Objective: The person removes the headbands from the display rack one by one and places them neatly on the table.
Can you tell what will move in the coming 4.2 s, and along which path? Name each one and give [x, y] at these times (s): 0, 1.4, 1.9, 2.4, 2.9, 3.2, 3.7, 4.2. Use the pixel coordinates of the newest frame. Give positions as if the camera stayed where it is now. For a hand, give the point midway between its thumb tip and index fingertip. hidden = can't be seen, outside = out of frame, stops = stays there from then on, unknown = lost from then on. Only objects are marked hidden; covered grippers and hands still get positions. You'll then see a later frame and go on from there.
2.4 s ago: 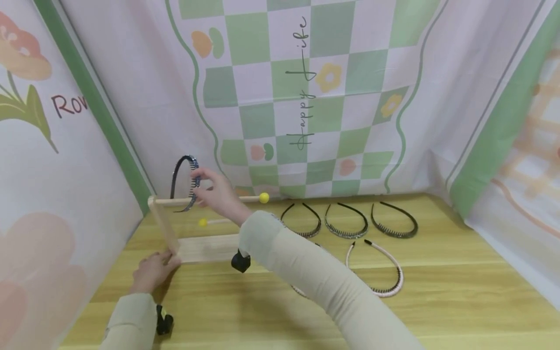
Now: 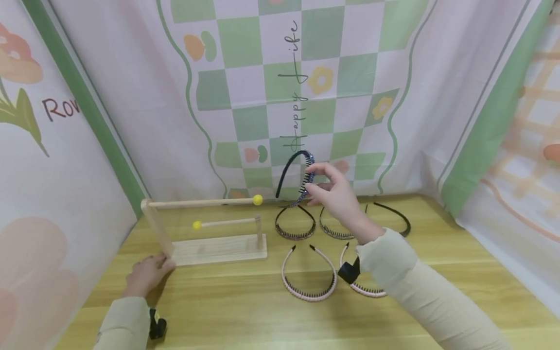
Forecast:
black toothed headband with blue decorations: [306, 171] [408, 201] [423, 219] [433, 243] [443, 262] [439, 269] [423, 282] [417, 282]
right hand: [317, 177] [415, 202] [432, 215] [446, 234] [454, 253] [456, 267] [443, 288] [436, 289]

